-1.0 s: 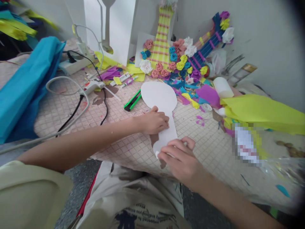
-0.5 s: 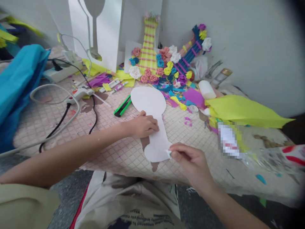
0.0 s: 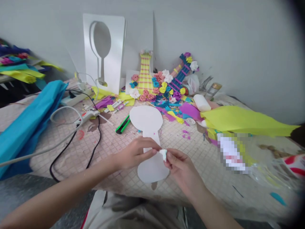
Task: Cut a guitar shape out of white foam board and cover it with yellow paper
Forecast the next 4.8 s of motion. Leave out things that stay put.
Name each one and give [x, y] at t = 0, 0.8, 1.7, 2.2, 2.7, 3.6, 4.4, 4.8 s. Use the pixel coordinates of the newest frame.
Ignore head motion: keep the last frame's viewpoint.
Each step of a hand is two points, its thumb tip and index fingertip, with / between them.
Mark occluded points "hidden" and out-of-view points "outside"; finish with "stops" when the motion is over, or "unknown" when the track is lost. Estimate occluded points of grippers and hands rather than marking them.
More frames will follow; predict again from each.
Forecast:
white foam board guitar cutout: [150, 132] [150, 132] [151, 131] [163, 120] [150, 133] [149, 151] stops
green and black utility knife: [123, 125] [123, 125] [123, 125] [123, 125] [123, 125] [126, 118] [169, 127] [169, 124]
left hand: [157, 151]/[161, 153] [127, 99]/[127, 97] [136, 102]/[135, 99] [147, 153]/[140, 137] [146, 186]/[157, 185] [122, 123]/[121, 117] [163, 140]/[165, 147] [140, 132]/[139, 127]
right hand: [167, 152]/[164, 151] [179, 139]/[176, 151] unknown

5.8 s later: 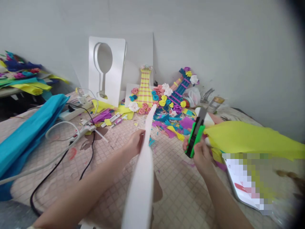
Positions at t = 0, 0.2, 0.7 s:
green and black utility knife: [195, 135] [175, 146] [165, 159]
left hand: [146, 132]/[148, 133] [146, 134]/[147, 138] [145, 136]/[146, 142]
right hand: [196, 141]/[188, 143] [173, 152]/[172, 146] [165, 165]/[166, 159]

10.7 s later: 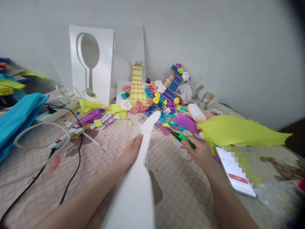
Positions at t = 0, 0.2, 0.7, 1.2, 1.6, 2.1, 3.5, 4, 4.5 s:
white foam board guitar cutout: [137, 178] [143, 183] [145, 181] [146, 178] [149, 176] [134, 181] [135, 186] [134, 186] [130, 186]
green and black utility knife: [183, 139] [183, 145] [192, 140] [177, 147] [174, 154] [163, 154] [161, 160] [160, 161] [160, 165]
thin white foam strip: [147, 132] [160, 140] [179, 126] hidden hidden hidden hidden hidden hidden
left hand: [144, 136]/[145, 145] [146, 137]/[145, 145] [147, 140]/[145, 143] [147, 138]/[146, 139] [144, 135]/[144, 133] [141, 135]/[143, 143] [148, 138]/[149, 147] [150, 140]/[151, 149] [152, 140]/[151, 152]
right hand: [181, 142]/[183, 145] [174, 140]/[173, 143] [180, 136]/[182, 136] [167, 145]/[165, 143] [171, 144]/[170, 150] [164, 153]/[169, 163] [160, 159]/[167, 169] [160, 161]/[169, 171] [157, 165]/[166, 175]

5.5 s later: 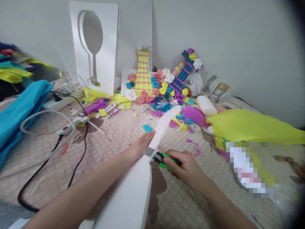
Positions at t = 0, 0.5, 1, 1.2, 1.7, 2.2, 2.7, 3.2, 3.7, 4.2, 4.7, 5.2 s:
white foam board guitar cutout: [136, 176] [137, 174] [137, 172] [137, 172] [137, 168] [136, 169] [139, 170] [139, 171] [140, 172] [139, 170] [142, 166] [148, 163]
green and black utility knife: [163, 160] [163, 160] [163, 162] [163, 163] [175, 153] [166, 162] [165, 161] [167, 160] [167, 158] [169, 159] [177, 152] [181, 144]
right hand: [162, 159]/[170, 171] [162, 160]/[172, 171] [161, 162]/[171, 175] [161, 163]/[171, 175] [169, 157]/[170, 151] [168, 167]/[162, 166] [166, 165]/[163, 167] [166, 166]/[163, 161] [164, 162]/[164, 159] [166, 162]/[165, 158] [175, 158]/[170, 152] [169, 147]/[169, 149]

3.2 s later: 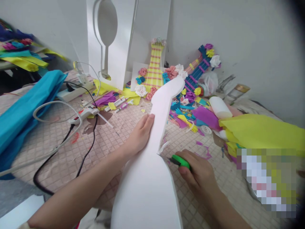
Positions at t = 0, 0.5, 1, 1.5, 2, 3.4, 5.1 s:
white foam board guitar cutout: [148, 169] [149, 170] [148, 168] [151, 163] [157, 161] [164, 159] [170, 152]
green and black utility knife: [179, 161] [179, 159] [180, 160] [191, 154] [194, 146] [198, 141] [189, 146]
left hand: [153, 115]/[154, 127] [158, 118]/[157, 130] [158, 117]/[157, 131] [154, 117]/[156, 126] [156, 121]/[154, 115] [155, 117]/[158, 118] unknown
right hand: [179, 168]/[174, 162] [177, 163]/[174, 160] [178, 164]/[175, 159] [188, 160]/[182, 153] [181, 148]/[180, 149] [184, 145]/[184, 144] [178, 143]/[178, 144]

